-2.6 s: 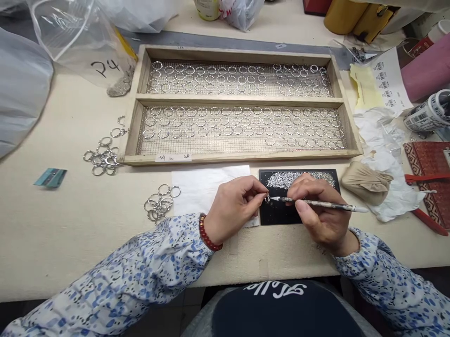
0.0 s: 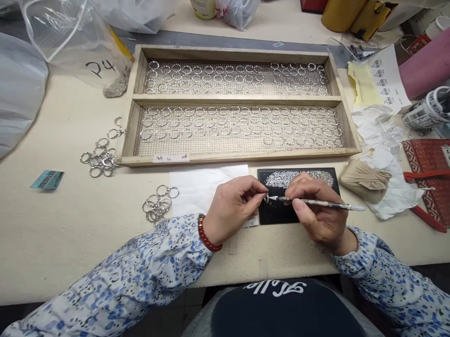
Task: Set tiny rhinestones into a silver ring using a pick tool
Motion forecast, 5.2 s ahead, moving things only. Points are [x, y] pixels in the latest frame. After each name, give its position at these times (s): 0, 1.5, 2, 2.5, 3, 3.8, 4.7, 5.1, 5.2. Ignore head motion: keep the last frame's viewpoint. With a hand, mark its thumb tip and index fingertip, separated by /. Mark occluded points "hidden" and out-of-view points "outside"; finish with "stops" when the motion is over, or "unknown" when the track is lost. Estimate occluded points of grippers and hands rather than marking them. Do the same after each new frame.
white patterned pick tool: [316, 202] [326, 193] [317, 198] stops
right hand: [293, 203]/[292, 203] [299, 189]/[298, 192] [294, 198]/[294, 202] stops

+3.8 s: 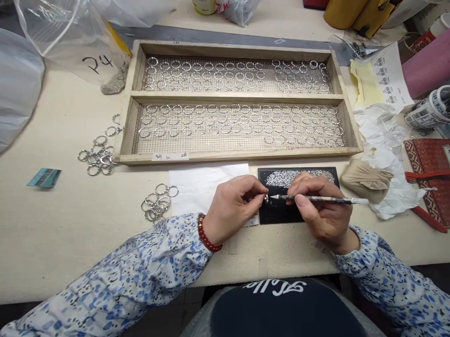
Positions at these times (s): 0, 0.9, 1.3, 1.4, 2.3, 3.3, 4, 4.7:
white patterned pick tool: [319, 199] [316, 200] [317, 201] [317, 200] [317, 201] [319, 203] [327, 191] [324, 196]
right hand: [294, 199]/[295, 202] [292, 200]/[293, 203] [293, 201]/[293, 204] [293, 200]/[293, 203] [293, 201]/[293, 204] [292, 202]/[292, 205] [299, 187]/[299, 191] [299, 195]/[299, 197]

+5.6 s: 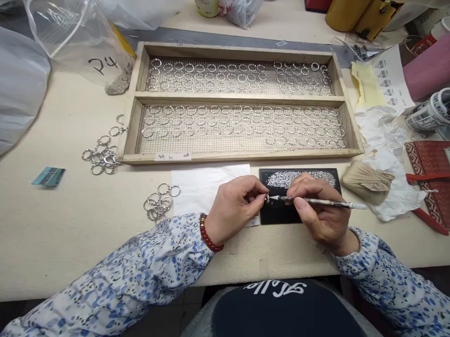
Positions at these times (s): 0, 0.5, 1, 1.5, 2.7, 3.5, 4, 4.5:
white patterned pick tool: [318, 201] [317, 203] [318, 204] [318, 204] [326, 191] [319, 204] [318, 204] [325, 198]
right hand: [294, 201]/[293, 203] [293, 203]/[292, 204] [293, 204]/[292, 204] [294, 204]/[293, 205] [300, 188]/[299, 192] [294, 203]/[295, 206] [293, 203]/[294, 204] [299, 195]/[299, 197]

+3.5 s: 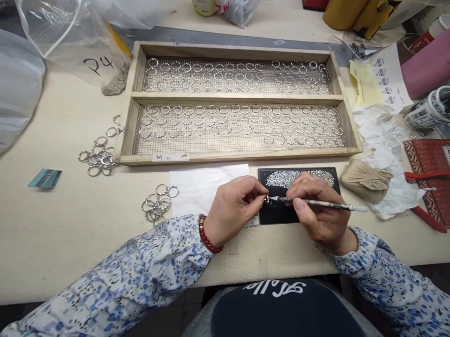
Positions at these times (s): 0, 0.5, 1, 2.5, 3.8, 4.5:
right hand: [293, 203]/[293, 206] [292, 202]/[292, 204] [298, 195]/[297, 197] [296, 198]/[296, 201] [291, 204]/[290, 203] [294, 200]/[294, 203]

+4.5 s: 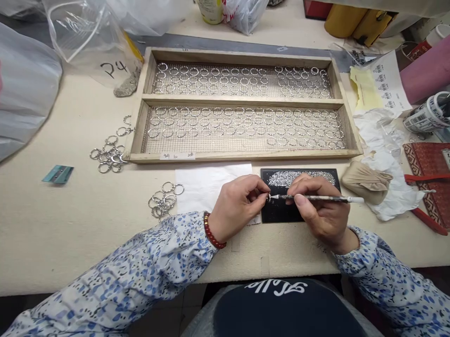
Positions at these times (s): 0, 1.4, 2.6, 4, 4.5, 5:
white patterned pick tool: [317, 198] [316, 195] [327, 190] [316, 201] [320, 201] [328, 190]
right hand: [296, 199]/[295, 202] [296, 193]/[295, 198] [303, 186]/[301, 190] [292, 199]/[292, 203] [298, 198]/[297, 201] [305, 186]/[304, 191]

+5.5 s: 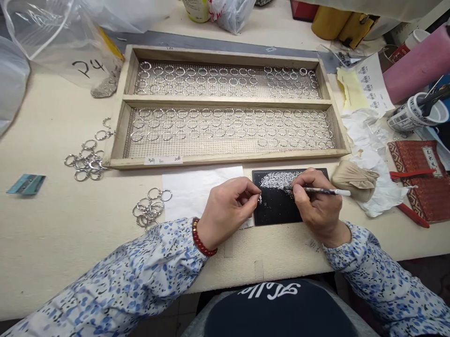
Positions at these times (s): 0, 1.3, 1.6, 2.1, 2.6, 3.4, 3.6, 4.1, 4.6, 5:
white patterned pick tool: [318, 190] [309, 205] [315, 204] [315, 198] [326, 199] [294, 208] [296, 210] [312, 203] [319, 206] [323, 209]
silver ring: [259, 198] [260, 199] [260, 199] [260, 199] [257, 197] [261, 193] [262, 195] [261, 193] [254, 188] [246, 142]
left hand: [254, 196]/[260, 196] [255, 197]/[260, 198] [255, 195]/[260, 198] [259, 196]/[261, 198] [254, 195]/[261, 194] [268, 193]/[256, 188] [273, 195]/[258, 191] [269, 193]/[260, 192] [258, 185]/[257, 183] [240, 139]/[245, 141]
right hand: [296, 187]/[295, 192] [286, 205]/[285, 206] [291, 202]/[289, 204] [294, 196]/[291, 199] [304, 195]/[301, 195] [272, 206]/[271, 206] [275, 206]/[274, 210] [295, 198]/[293, 205] [300, 201]/[297, 208] [305, 203]/[303, 211]

